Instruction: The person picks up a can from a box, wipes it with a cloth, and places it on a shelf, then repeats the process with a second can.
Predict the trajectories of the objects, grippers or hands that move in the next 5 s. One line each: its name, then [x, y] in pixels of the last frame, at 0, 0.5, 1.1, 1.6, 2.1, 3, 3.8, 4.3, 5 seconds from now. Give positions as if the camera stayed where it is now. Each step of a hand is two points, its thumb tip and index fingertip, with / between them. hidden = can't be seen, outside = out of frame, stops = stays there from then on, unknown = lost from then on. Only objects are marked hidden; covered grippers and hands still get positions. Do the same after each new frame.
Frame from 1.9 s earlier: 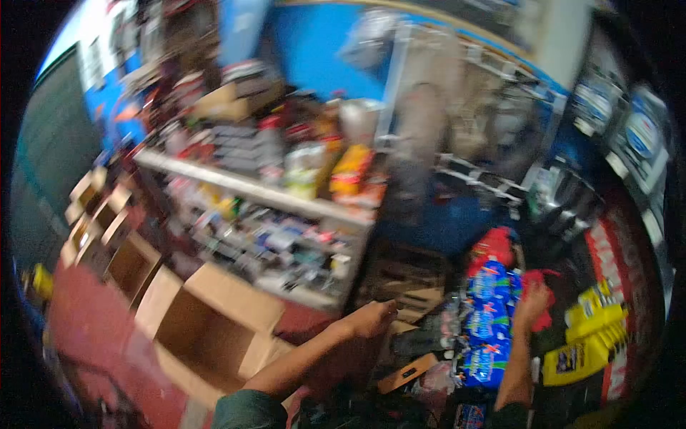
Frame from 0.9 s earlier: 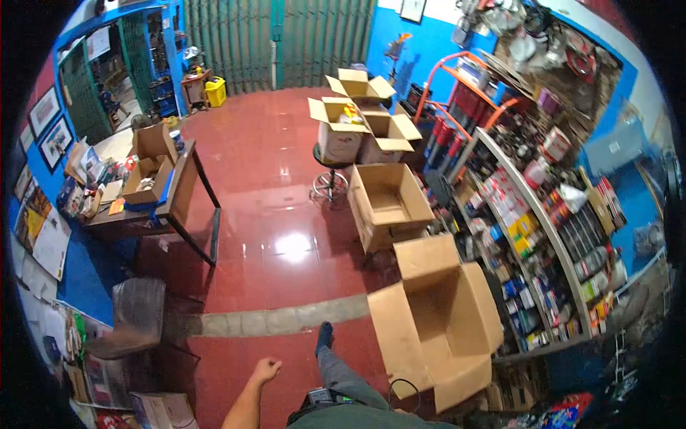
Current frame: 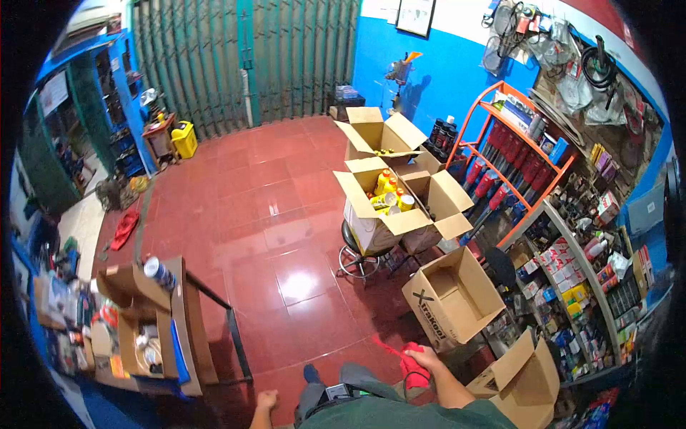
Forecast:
red cloth: [414, 367] [407, 319] [396, 256] [390, 196] [384, 159] [395, 152] [390, 139] [374, 149] [396, 132]
yellow Prestone engine flush can: [384, 201] [384, 201] [387, 201] [390, 179] [403, 157] [399, 153] [396, 136] [385, 146] [389, 142]
left hand: [277, 391]/[280, 396] [324, 206]/[324, 205] [380, 199]/[388, 191] [390, 171]/[395, 174] [396, 149]/[398, 156] [384, 152]/[396, 157] [383, 126]/[391, 143] [393, 130]/[391, 138] [389, 132]/[398, 144]
right hand: [406, 353]/[409, 354] [369, 339]/[371, 343] [414, 247]/[413, 251] [414, 191]/[409, 196] [397, 148]/[408, 158] [381, 144]/[404, 148] [407, 127]/[399, 126] [388, 133]/[385, 136] [389, 123]/[403, 131]

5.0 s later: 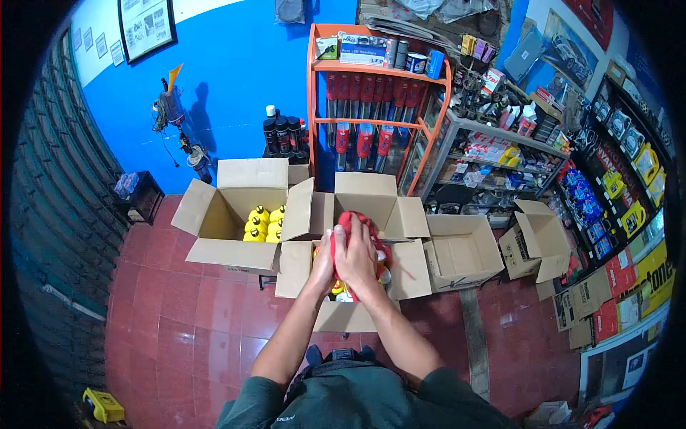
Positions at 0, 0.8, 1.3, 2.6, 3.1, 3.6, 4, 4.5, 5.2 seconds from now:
red cloth: [359, 231] [348, 277] [338, 289] [360, 233] [345, 247] [348, 307] [378, 311] [451, 334] [525, 314]
yellow Prestone engine flush can: [333, 239] [332, 226] [328, 230] [332, 249] [321, 244] [313, 256] [362, 260] [447, 281] [542, 270]
left hand: [325, 230]/[345, 229] [347, 227]/[330, 218] [345, 233]/[326, 223] [343, 252]/[330, 236] [334, 253]/[316, 240] [300, 232]/[324, 240] [380, 270]/[368, 245] [436, 251]/[455, 262] [545, 247]/[554, 266]
right hand: [340, 229]/[356, 216] [364, 250]/[355, 249] [355, 251]/[342, 257] [331, 242]/[342, 229] [337, 220]/[344, 220] [333, 276]/[337, 273] [367, 289]/[372, 271] [454, 304]/[441, 300] [536, 289]/[526, 286]

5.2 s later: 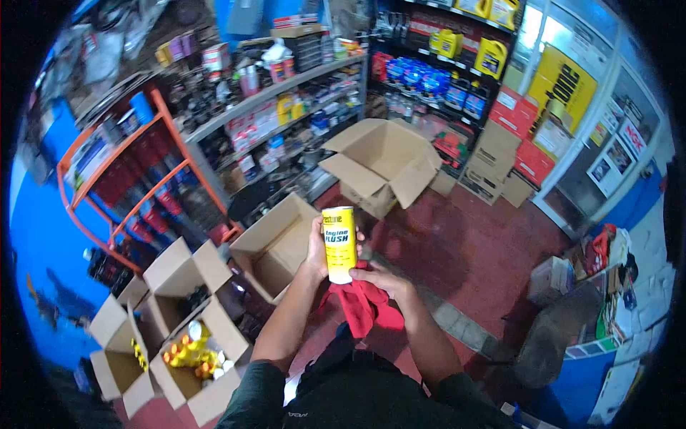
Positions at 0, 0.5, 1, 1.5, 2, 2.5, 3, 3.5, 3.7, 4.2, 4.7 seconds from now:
red cloth: [366, 302] [452, 219] [487, 167] [480, 115] [456, 75] [439, 58] [416, 43] [418, 48] stops
yellow Prestone engine flush can: [340, 245] [454, 167] [477, 131] [468, 91] [447, 57] [433, 42] [418, 27] [419, 33] [422, 34] [428, 36] [431, 36]
left hand: [323, 213]/[357, 226] [442, 147]/[456, 159] [466, 117]/[479, 128] [457, 83]/[469, 89] [437, 51]/[446, 56] [424, 36]/[433, 41] [419, 33]/[415, 31] [421, 39]/[418, 35] [423, 40]/[420, 35] [427, 42]/[425, 37] [427, 45]/[426, 41]
right hand: [350, 273]/[351, 262] [453, 188]/[440, 192] [478, 146]/[471, 149] [468, 102]/[464, 104] [448, 65]/[446, 64] [433, 49]/[435, 48] [415, 36]/[419, 35] [416, 39]/[422, 38] stops

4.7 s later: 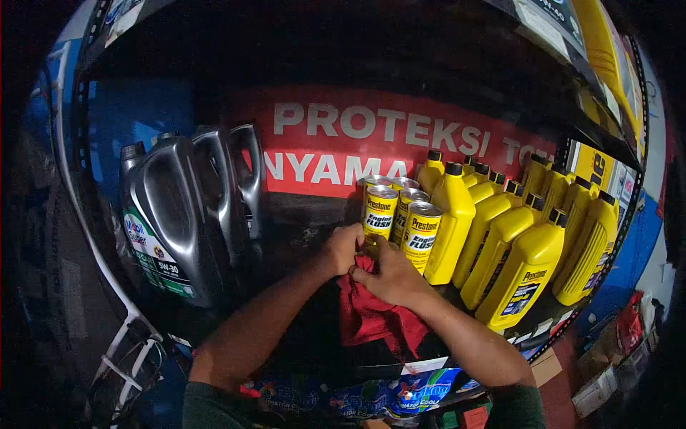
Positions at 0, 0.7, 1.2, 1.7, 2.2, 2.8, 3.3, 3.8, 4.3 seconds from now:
red cloth: [375, 313] [375, 315] [374, 317] [368, 314] [386, 341] [419, 381] outside hidden hidden
left hand: [364, 255]/[357, 241] [362, 247]/[362, 206] [364, 248]/[353, 209] [350, 260]/[339, 220] [320, 295]/[304, 261] unknown
right hand: [354, 273]/[370, 240] [357, 275]/[373, 246] [357, 275]/[372, 245] [355, 278]/[374, 257] [361, 308]/[376, 281] [429, 391]/[418, 377] outside unknown

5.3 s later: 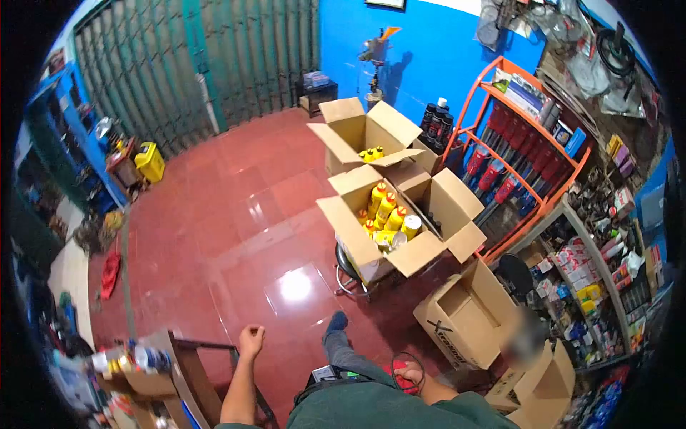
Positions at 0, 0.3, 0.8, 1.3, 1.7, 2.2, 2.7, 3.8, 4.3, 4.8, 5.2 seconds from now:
red cloth: [405, 376] [388, 341] [366, 322] [369, 324] [404, 181] [394, 165] [395, 156] [369, 170] [370, 171] [385, 111] [381, 139]
yellow Prestone engine flush can: [390, 239] [390, 239] [396, 240] [394, 212] [396, 185] [395, 166] [394, 159] [386, 141] [379, 154] [379, 125] [373, 132]
left hand: [263, 330]/[262, 331] [330, 230]/[327, 228] [384, 241]/[393, 228] [387, 214]/[398, 208] [396, 169]/[402, 184] [380, 180]/[390, 163] [380, 179]/[385, 168] [375, 142]/[370, 131] [376, 151]/[383, 155] [375, 138]/[384, 133] [368, 133]/[385, 142]
right hand: [393, 370]/[392, 370] [382, 329]/[380, 331] [378, 321]/[376, 323] [386, 329]/[390, 329] [397, 181]/[424, 188] [390, 165]/[414, 167] [377, 155]/[410, 159] [388, 142]/[386, 144] [390, 147]/[390, 152] [368, 116]/[385, 107] [355, 152]/[365, 139]

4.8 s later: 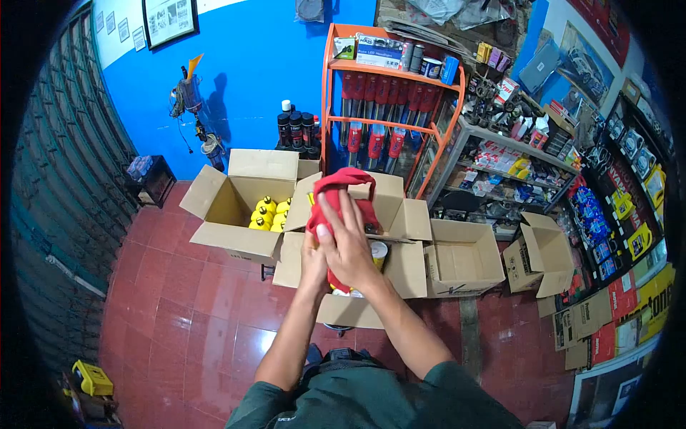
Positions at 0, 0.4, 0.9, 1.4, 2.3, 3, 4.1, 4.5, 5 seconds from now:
red cloth: [339, 202] [351, 234] [350, 278] [347, 207] [320, 213] [465, 288] [582, 293] [598, 292] [618, 266]
yellow Prestone engine flush can: [316, 210] [313, 221] [329, 225] [337, 247] [325, 239] [453, 260] [599, 275] [612, 275] [622, 254]
left hand: [332, 232]/[326, 214] [313, 230]/[335, 223] [351, 236]/[331, 223] [356, 259]/[346, 242] [339, 258]/[319, 239] [452, 244]/[456, 251] [595, 277]/[594, 273] [610, 279]/[608, 275] [619, 253]/[619, 255]
right hand: [325, 225]/[331, 194] [337, 271]/[334, 248] [363, 249]/[353, 251] [329, 227]/[339, 212] [325, 211]/[337, 202] [494, 269]/[477, 259] [598, 285]/[594, 280] [609, 285]/[607, 282] [624, 261]/[622, 260]

